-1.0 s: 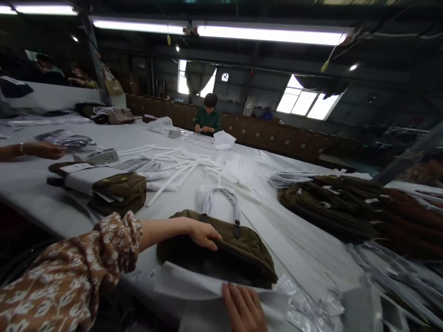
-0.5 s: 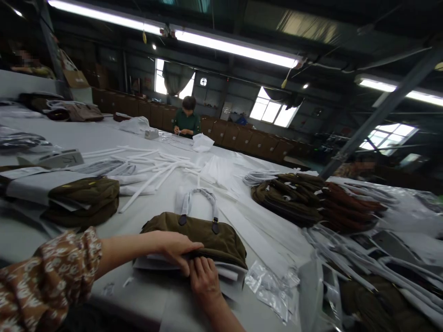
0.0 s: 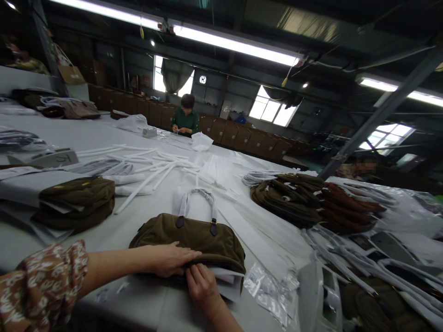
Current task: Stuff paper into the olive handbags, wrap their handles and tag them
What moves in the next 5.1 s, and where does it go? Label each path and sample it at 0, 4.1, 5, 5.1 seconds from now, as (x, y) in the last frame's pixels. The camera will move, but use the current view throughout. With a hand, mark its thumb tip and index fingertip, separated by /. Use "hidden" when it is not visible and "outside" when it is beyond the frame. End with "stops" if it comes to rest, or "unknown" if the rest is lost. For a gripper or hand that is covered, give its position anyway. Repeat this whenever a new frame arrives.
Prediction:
olive handbag: (190, 243) (189, 250) (190, 253) (190, 248)
folded white padding sheet: (218, 279) hidden (138, 265) (138, 265)
white wrapping paper strip: (179, 311) (196, 242) (194, 265) (195, 259)
left hand: (182, 275)/(203, 255) (187, 285)/(202, 263) stops
right hand: (188, 273)/(186, 276) (196, 266)/(197, 244) outside/(192, 329) (199, 307)/(200, 287)

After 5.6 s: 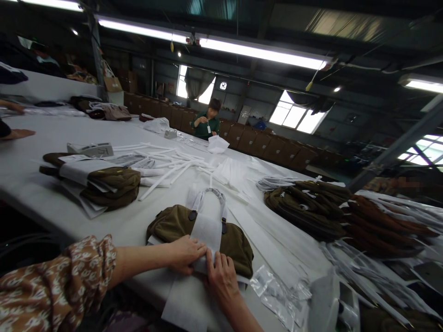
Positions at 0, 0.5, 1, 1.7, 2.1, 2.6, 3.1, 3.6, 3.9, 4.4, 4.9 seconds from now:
white wrapping paper strip: (205, 242) (203, 246) (204, 246) (205, 244) (205, 241) (205, 241) (203, 250) (204, 250) (205, 245) stops
left hand: (192, 270)/(205, 254) (192, 264)/(206, 250) (198, 257)/(207, 250) (187, 281)/(201, 253) (195, 244)/(195, 249) (194, 248)/(193, 256) (195, 275)/(192, 260) (195, 272)/(203, 252) (200, 254)/(205, 249) (201, 255)/(205, 249) (192, 262)/(204, 255)
right hand: (210, 270)/(207, 251) (201, 326)/(198, 310) (201, 314)/(193, 312) (219, 252)/(216, 250) (219, 249)/(217, 249) (220, 256)/(216, 254) (205, 321)/(198, 320) (206, 326)/(196, 318) (200, 331)/(192, 326) (207, 263)/(211, 246) (211, 267)/(207, 253)

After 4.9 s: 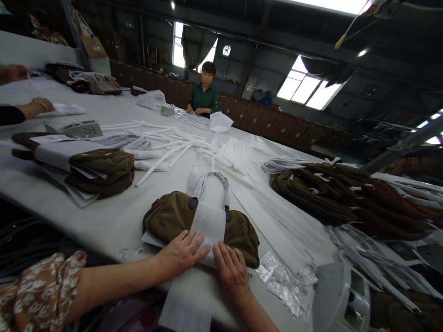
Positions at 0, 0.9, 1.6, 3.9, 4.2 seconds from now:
left hand: (197, 254)/(210, 247) (189, 278)/(209, 248) (199, 238)/(196, 245) (202, 280)/(212, 258) (204, 277)/(215, 252)
right hand: (217, 258)/(213, 244) (224, 258)/(217, 252) (212, 257)/(220, 236) outside (265, 268)/(262, 277)

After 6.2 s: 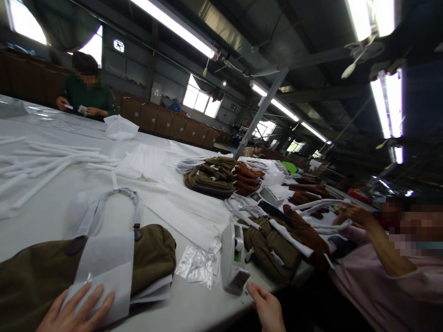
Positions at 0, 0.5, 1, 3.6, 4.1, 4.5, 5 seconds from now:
olive handbag: (87, 275) (87, 275) (87, 275) hidden (77, 278) (78, 281) (81, 285)
folded white padding sheet: (151, 292) (151, 292) (151, 292) hidden (145, 271) (149, 279) (154, 290)
white wrapping paper strip: hidden (104, 274) (108, 272) hidden (84, 268) (86, 267) (90, 266)
right hand: (247, 281)/(245, 284) (242, 279)/(240, 284) (224, 301)/(224, 310) (181, 242)/(178, 238) (202, 244)/(196, 247) (205, 239)/(202, 239) (212, 236)/(210, 237)

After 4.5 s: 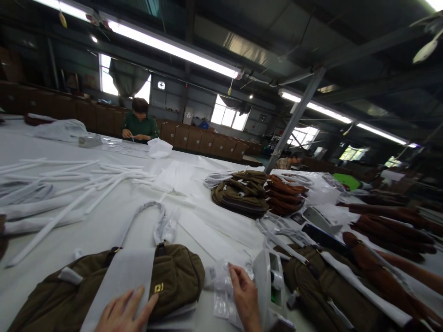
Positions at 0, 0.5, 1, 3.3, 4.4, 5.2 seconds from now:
olive handbag: (111, 290) (113, 295) (113, 295) (119, 272) (98, 267) (98, 266)
folded white padding sheet: (169, 304) (173, 320) (173, 320) hidden hidden hidden
white barcode hang tag: hidden hidden (220, 294) hidden (116, 257) (109, 256)
right hand: (231, 268)/(228, 268) (239, 265)/(237, 266) (228, 288)/(224, 292) (128, 252)/(135, 260) (109, 240)/(111, 249) (104, 231)/(107, 238)

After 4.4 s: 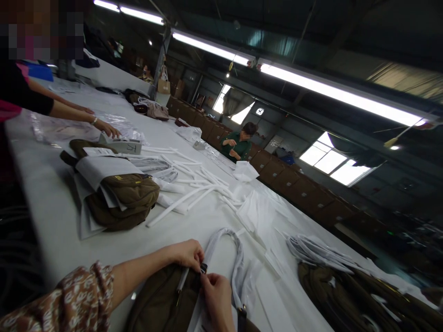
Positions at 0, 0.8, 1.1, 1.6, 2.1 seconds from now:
white barcode hang tag: (201, 302) (199, 299) (198, 299) (197, 301) (187, 291)
left hand: (198, 271)/(200, 269) (203, 270)/(209, 253) (201, 265)/(202, 267) (204, 262)/(202, 265) (205, 250)/(202, 256)
right hand: (201, 272)/(199, 286) (205, 263)/(201, 269) (205, 262)/(201, 272) (205, 264)/(200, 270) (207, 308)/(192, 285)

